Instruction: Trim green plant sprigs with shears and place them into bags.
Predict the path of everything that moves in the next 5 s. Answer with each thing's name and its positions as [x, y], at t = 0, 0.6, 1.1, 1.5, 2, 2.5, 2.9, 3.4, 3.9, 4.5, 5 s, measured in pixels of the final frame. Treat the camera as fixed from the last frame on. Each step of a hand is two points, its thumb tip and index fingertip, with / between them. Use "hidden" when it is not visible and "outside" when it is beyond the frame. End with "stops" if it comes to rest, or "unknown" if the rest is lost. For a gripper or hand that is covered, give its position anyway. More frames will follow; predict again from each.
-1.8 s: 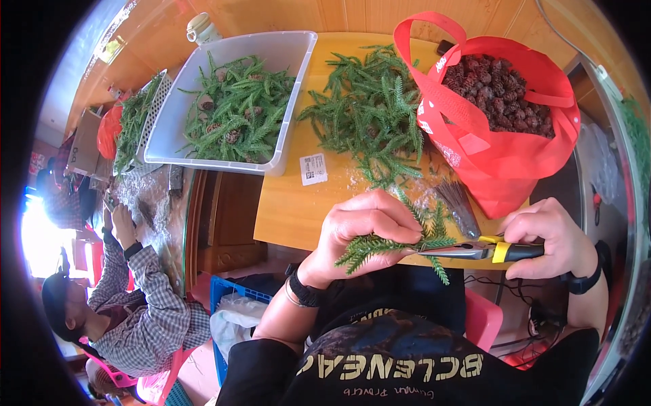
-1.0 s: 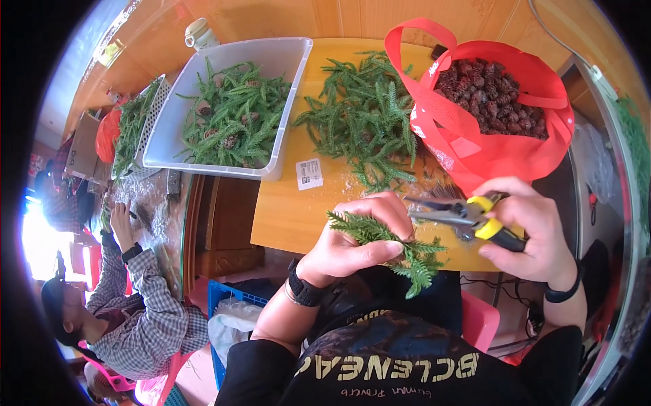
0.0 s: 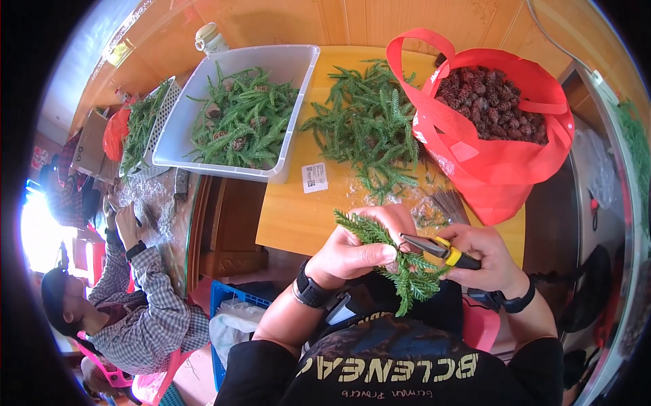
yellow and black needle-nose pliers: [446, 252] [467, 238] [458, 236] [460, 237] [470, 237] [466, 240] [473, 248] [474, 267] [474, 275] [466, 222] [457, 227]
green sprig with wired pine cone: [397, 256] [391, 227] [393, 240] [396, 242] [390, 222] [389, 222] [390, 230] [400, 250] [391, 249] [381, 225] [379, 228]
left hand: [392, 253]/[393, 248] [394, 228]/[396, 217] [395, 235]/[398, 227] [401, 238]/[401, 228] [395, 223]/[396, 212] [395, 227]/[394, 215] [400, 234]/[399, 224] [409, 260]/[413, 244] [402, 263]/[400, 251] [389, 230]/[387, 218] [388, 231]/[386, 223]
right hand: [447, 278]/[454, 263] [476, 263]/[492, 254] [467, 265]/[474, 252] [466, 257]/[484, 248] [476, 263]/[491, 256] [475, 264]/[488, 255] [482, 267]/[486, 260] [494, 270]/[481, 279] [496, 286]/[470, 302] [472, 254]/[493, 236] [464, 249]/[483, 238]

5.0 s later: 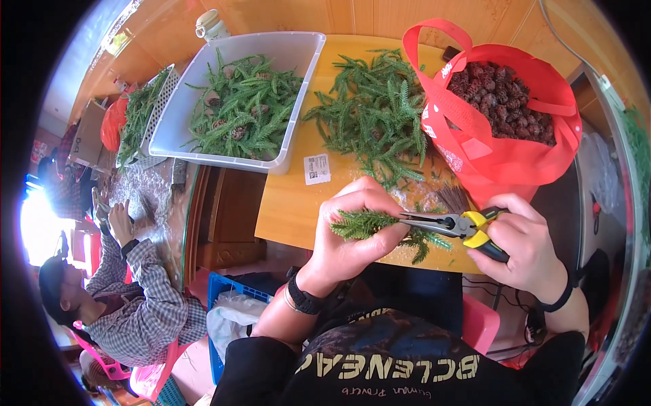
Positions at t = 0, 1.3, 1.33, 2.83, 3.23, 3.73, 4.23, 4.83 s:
yellow and black needle-nose pliers: [466, 227] [467, 229] [470, 229] [480, 218] [476, 223] [475, 235] [500, 278] [524, 270]
green sprig with wired pine cone: [387, 226] [397, 227] [398, 228] [400, 219] [397, 223] [401, 230] [404, 236] [384, 234]
left hand: [396, 229]/[394, 222] [405, 233]/[407, 215] [407, 235]/[410, 215] [413, 228]/[406, 206] [412, 225]/[407, 209] [420, 245]/[414, 226] [416, 267]/[411, 230] [392, 264]/[369, 238]
right hand: [471, 250]/[492, 239] [474, 258]/[486, 241] [475, 260]/[485, 241] [481, 245]/[495, 229] [481, 248]/[495, 233] [480, 250]/[494, 242] [494, 291]/[495, 274] [517, 275]/[525, 269]

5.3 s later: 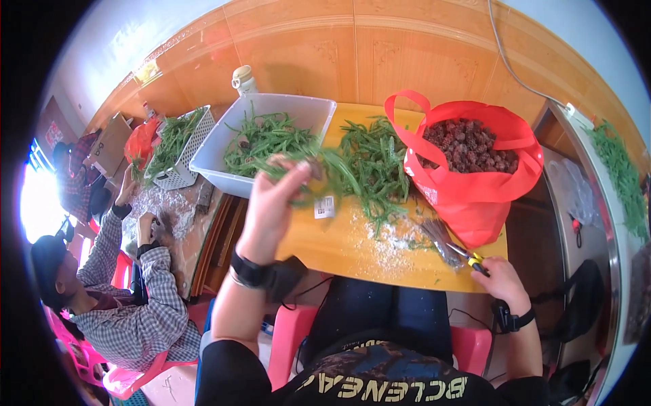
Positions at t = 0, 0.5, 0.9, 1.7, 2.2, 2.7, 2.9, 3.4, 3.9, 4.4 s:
yellow and black needle-nose pliers: [472, 260] [464, 248] [465, 243] [461, 230] [458, 218] [458, 218] [458, 218] [458, 218] [458, 218] [467, 249]
green sprig with wired pine cone: [308, 173] [264, 139] hidden hidden hidden hidden hidden hidden hidden hidden
green branched sprig: [384, 209] [384, 209] [384, 209] [397, 217] [385, 217] [388, 222] [387, 222] [387, 227] [410, 214] [414, 224]
left hand: [304, 166]/[294, 167] [227, 118]/[238, 123] [329, 166]/[329, 146] [380, 204]/[371, 201] [391, 224]/[379, 194] [384, 212]/[388, 199] [381, 210]/[390, 195] [393, 222]/[388, 214] [413, 239]/[397, 207] [401, 236]/[403, 231]
right hand: [475, 275]/[486, 273] [468, 271]/[478, 263] [466, 257]/[471, 249] [421, 229]/[424, 222] [402, 229]/[412, 212] [404, 233]/[409, 204] [404, 235]/[406, 212] [409, 233]/[402, 217] [421, 221]/[426, 220] [465, 273]/[473, 256]

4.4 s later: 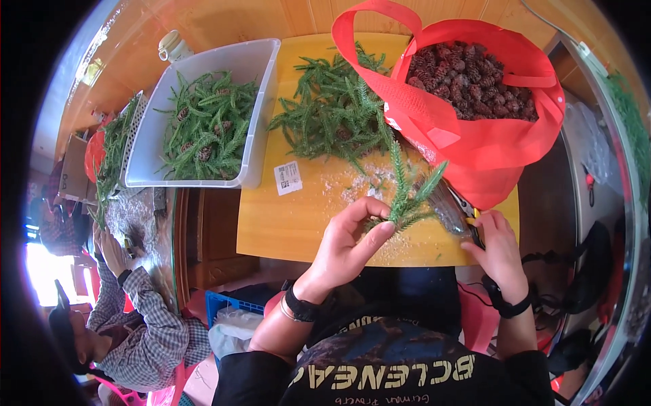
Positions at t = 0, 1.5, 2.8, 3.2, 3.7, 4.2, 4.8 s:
yellow and black needle-nose pliers: [474, 220] [435, 242] [401, 242] [391, 231] [400, 213] [421, 207] [487, 213]
green branched sprig: [405, 203] [409, 216] [375, 216] [370, 213] [358, 218] [357, 215] [352, 205]
left hand: [388, 226]/[390, 218] [391, 257]/[391, 243] [362, 257]/[359, 248] [356, 245]/[358, 237] [349, 236]/[350, 231] [345, 245]/[340, 235] [349, 240]/[342, 228]
right hand: [470, 244]/[481, 225] [441, 269]/[454, 249] [432, 265]/[431, 243] [408, 259]/[419, 241] [415, 240]/[432, 229] [436, 237]/[425, 230] [494, 244]/[502, 232]

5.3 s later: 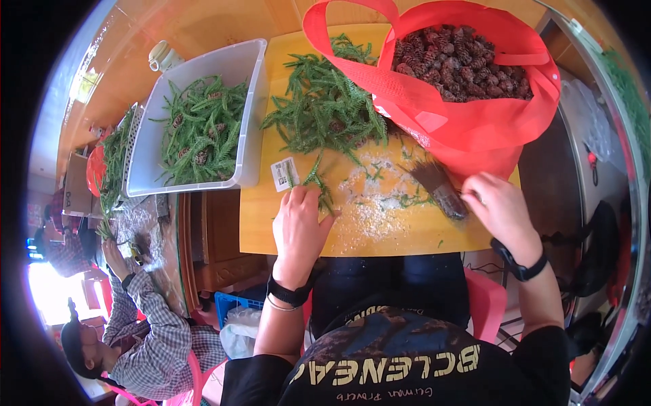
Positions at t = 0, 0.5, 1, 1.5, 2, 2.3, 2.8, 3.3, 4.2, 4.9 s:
small brown pine cone: hidden hidden hidden hidden hidden hidden [351, 157] [380, 199] [387, 211] [385, 204]
thin brown wire: hidden hidden hidden hidden hidden hidden [425, 191] [392, 213] [403, 209] [399, 210]
left hand: [332, 214]/[317, 193] [359, 213]/[352, 191] [340, 131]/[339, 126] [339, 131]/[338, 131] [336, 134]/[336, 137] [336, 134]/[335, 128] [342, 159]/[340, 128] [375, 216]/[364, 197] [394, 234]/[375, 210] [378, 212]/[370, 183]
right hand: [469, 198]/[475, 192] [429, 186]/[436, 179] [430, 185]/[434, 182] [420, 174]/[422, 166] [425, 185]/[424, 178] [423, 188]/[424, 181] [437, 193]/[437, 186] [408, 223]/[408, 217] [411, 215]/[415, 207] [410, 215]/[411, 209]

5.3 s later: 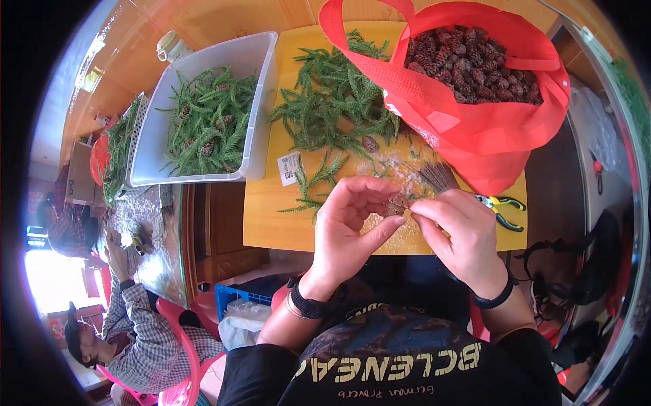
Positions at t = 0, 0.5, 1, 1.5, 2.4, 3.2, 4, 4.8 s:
small brown pine cone: [395, 205] [398, 213] [397, 218] [395, 220] [404, 224] [404, 227] [402, 222] [410, 228]
thin brown wire: [408, 208] [411, 208] [410, 212] [399, 212] hidden [419, 236] [410, 215] [419, 222]
left hand: [399, 222]/[380, 183] [407, 231]/[397, 190] [383, 218]/[397, 201] [379, 207]/[394, 206] [401, 225]/[406, 218] [395, 226]/[408, 215] [391, 212]/[404, 205] [400, 227]/[405, 217]
right hand: [423, 214]/[423, 206] [420, 220]/[427, 211] [418, 218]/[429, 216] [424, 223]/[432, 214] [427, 229]/[403, 200] [413, 192]/[414, 197] [420, 246]/[401, 199] [426, 237]/[417, 216]

